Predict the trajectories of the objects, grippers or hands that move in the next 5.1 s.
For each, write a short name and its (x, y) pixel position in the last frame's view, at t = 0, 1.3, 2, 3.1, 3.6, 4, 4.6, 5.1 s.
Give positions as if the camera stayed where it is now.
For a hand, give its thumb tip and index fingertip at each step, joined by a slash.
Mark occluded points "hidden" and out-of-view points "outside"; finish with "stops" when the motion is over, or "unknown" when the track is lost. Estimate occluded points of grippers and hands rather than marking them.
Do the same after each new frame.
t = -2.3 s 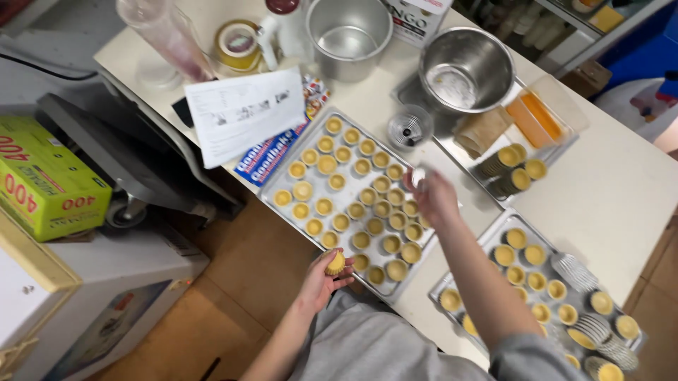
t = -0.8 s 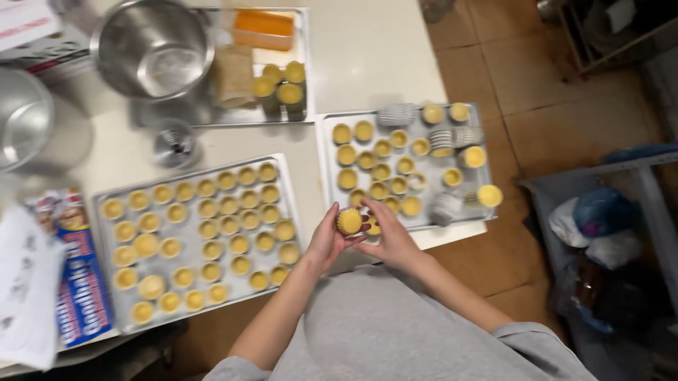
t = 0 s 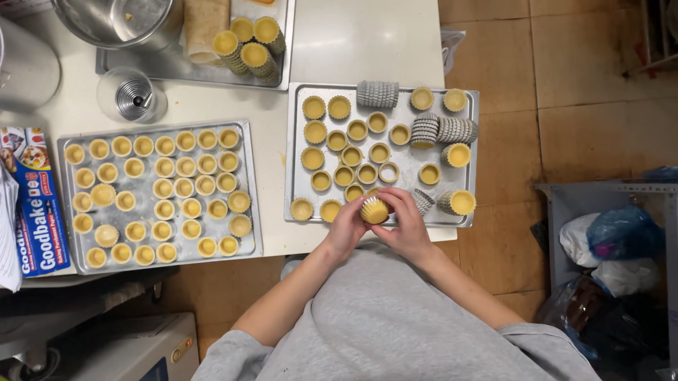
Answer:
fluted yellow tart shell: (374, 211) (444, 234) (421, 221) (406, 202) stops
short stack of dough-lined tart molds: (421, 201) (425, 205) (386, 209) (394, 229) (385, 239) (374, 231) (366, 230) (368, 229)
dough-lined fluted tart mold: hidden hidden hidden hidden (416, 228) (414, 210) (417, 176) (411, 173)
left hand: (360, 197)/(382, 194) (411, 212)/(405, 189) (385, 208)/(377, 189) (401, 244)/(387, 217) (397, 253)/(380, 226) (387, 245)/(368, 219) (379, 243)/(360, 219) (380, 241)/(360, 217)
right hand: (371, 225)/(379, 195) (426, 244)/(447, 220) (411, 234)/(421, 208) (393, 224)/(394, 216) (421, 224)/(407, 222) (423, 203)/(408, 202) (411, 189)/(420, 162) (440, 178)/(440, 156)

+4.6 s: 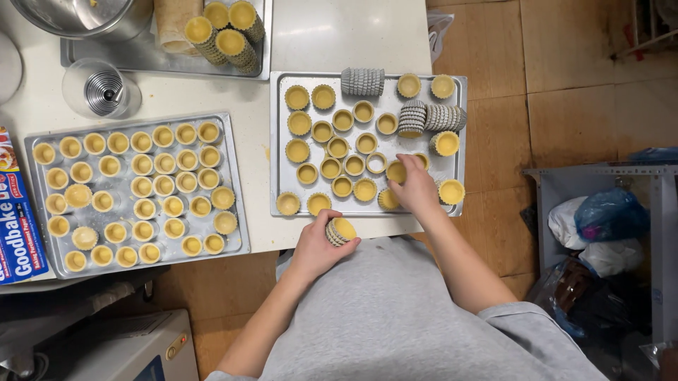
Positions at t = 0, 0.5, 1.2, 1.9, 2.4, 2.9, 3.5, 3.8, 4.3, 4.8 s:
short stack of dough-lined tart molds: (340, 231) (341, 229) (339, 229) (336, 231) (327, 224) (320, 220) (317, 207) (316, 204) (305, 204) (321, 200)
stack of dough-lined tart molds: (412, 120) (412, 120) (412, 120) (412, 120) (396, 118) (383, 29) (372, 21) stops
stack of dough-lined tart molds: (362, 81) (362, 81) (362, 81) (362, 81) (362, 81) (362, 81) (346, 78) (330, 66) (332, 18) (315, 18)
stack of dough-lined tart molds: (445, 117) (445, 117) (445, 117) (445, 117) (445, 117) (445, 117) (445, 117) (445, 117) (445, 117) (427, 125)
left hand: (358, 241)/(338, 217) (358, 240)/(339, 214) (357, 239)/(337, 216) (354, 238)/(332, 216) (346, 231)/(323, 212) (340, 224)/(316, 209) (336, 210)/(313, 196) (334, 205)/(312, 192) (323, 204)/(305, 192) (338, 204)/(318, 189)
right hand: (391, 184)/(400, 156) (420, 172)/(420, 149) (416, 179)/(415, 158) (406, 157)/(410, 133) (398, 129)/(399, 99) (386, 31)/(383, 37) (353, 100)/(352, 69) (341, 92)/(336, 60) (345, 53)/(345, 16) (420, 146)/(421, 121)

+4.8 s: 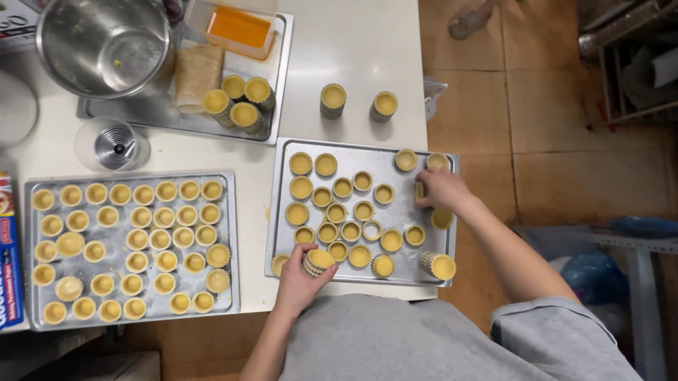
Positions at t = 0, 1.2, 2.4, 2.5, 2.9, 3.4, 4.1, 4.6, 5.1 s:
short stack of dough-lined tart molds: (318, 261) (324, 253) (322, 287) (318, 285) (289, 265) (300, 271) (366, 291) (372, 300) (348, 272)
stack of dough-lined tart molds: (426, 192) (420, 108) stops
dough-lined fluted tart mold: hidden hidden (376, 265) (383, 264) (409, 259) (410, 252) (415, 265) stops
dough-lined fluted tart mold: hidden hidden hidden hidden hidden hidden hidden (393, 289) (400, 202)
left hand: (335, 267)/(316, 249) (341, 264)/(328, 243) (334, 305)/(331, 271) (329, 303)/(323, 262) (304, 284)/(295, 247) (312, 291)/(305, 249) (377, 308)/(375, 276) (387, 311)/(371, 283) (366, 285)/(351, 256)
right hand: (417, 207)/(419, 182) (418, 152)/(421, 133) (384, 259)/(378, 250) (384, 256)/(394, 247) (410, 270)/(412, 244) (397, 265)/(409, 244) (374, 281)/(373, 275) (399, 282)/(383, 281) (396, 210)/(402, 188)

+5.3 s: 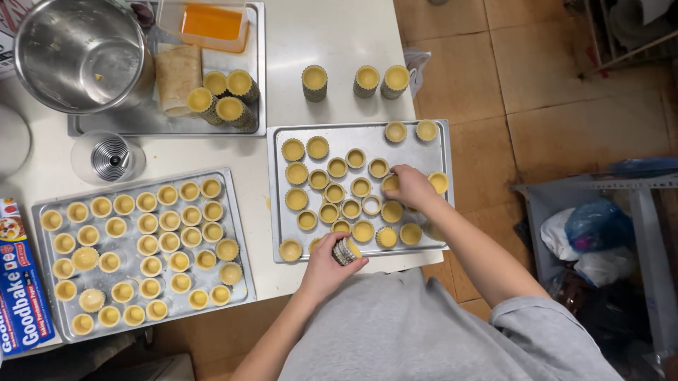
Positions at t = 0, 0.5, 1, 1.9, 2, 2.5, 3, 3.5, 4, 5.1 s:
short stack of dough-lined tart molds: (346, 251) (362, 236) (365, 251) (363, 268) (355, 270) (342, 254) (369, 236) (410, 243) (416, 243) (406, 244)
dough-lined fluted tart mold: hidden hidden hidden hidden (395, 252) (395, 164) (403, 168) stops
dough-lined fluted tart mold: hidden hidden hidden hidden hidden hidden hidden hidden (428, 238) (430, 166)
left hand: (366, 262)/(348, 236) (382, 255)/(370, 221) (379, 261)/(370, 234) (374, 274)/(368, 251) (368, 273)/(360, 250) (361, 254)/(340, 241) (383, 233)/(371, 223) (428, 246)/(416, 229) (437, 242)/(423, 227) (420, 246)/(410, 227)
right hand: (389, 193)/(395, 172) (369, 241)/(368, 225) (381, 240)/(372, 252) (378, 256)/(363, 252) (410, 243)/(385, 247) (393, 176)/(396, 156) (405, 196)/(396, 187) (420, 231)/(403, 244) (438, 229)/(414, 231) (416, 238)/(394, 235)

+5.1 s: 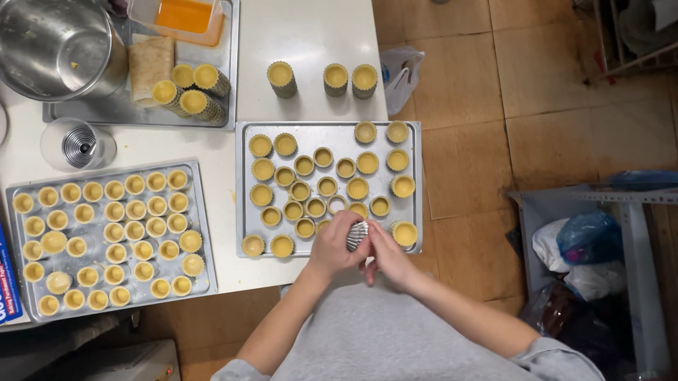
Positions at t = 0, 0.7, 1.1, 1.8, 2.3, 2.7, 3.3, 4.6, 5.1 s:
short stack of dough-lined tart molds: (357, 235) (369, 243) (341, 233) (269, 235) (279, 220) stops
dough-lined fluted tart mold: hidden hidden (376, 233) (336, 137) stops
left hand: (368, 238)/(360, 218) (382, 246)/(375, 227) (351, 231)/(346, 216) (275, 227)/(277, 220) (286, 213)/(289, 208) stops
right hand: (368, 230)/(351, 226) (385, 231)/(363, 225) (393, 221)/(369, 221) (337, 149)/(340, 128) (377, 159)/(382, 153) (374, 159)/(377, 155) (373, 156)/(377, 154) (402, 154)/(403, 151) (401, 156)/(404, 153)

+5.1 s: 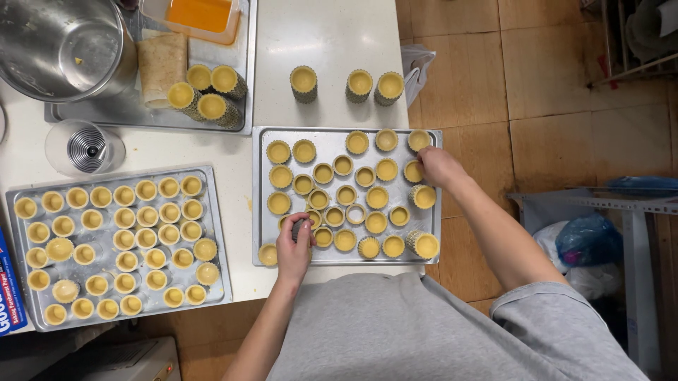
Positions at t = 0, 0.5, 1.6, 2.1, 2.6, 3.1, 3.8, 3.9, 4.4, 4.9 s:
short stack of dough-lined tart molds: (300, 230) (297, 234) (352, 236) (344, 234) (331, 245) (300, 240) (278, 248) (280, 248) (294, 270) (297, 263)
dough-lined fluted tart mold: hidden hidden hidden hidden (354, 237) (358, 236) (342, 241) (340, 243) (337, 255) (336, 260)
left hand: (307, 224)/(309, 218) (305, 228)/(306, 222) (360, 244)/(349, 227) (351, 242)/(341, 224) (337, 245)/(335, 222) (292, 224)/(304, 218) (280, 232)/(287, 228) (285, 235)/(292, 230) (308, 266)/(317, 246) (311, 276)/(316, 253)
right hand: (418, 166)/(421, 162) (419, 167)/(421, 160) (363, 222)/(349, 235) (367, 224)/(344, 234) (372, 225)/(347, 239) (376, 218)/(340, 231) (368, 210)/(328, 239) (365, 211)/(328, 241) (371, 226)/(330, 251) (369, 228)/(328, 250)

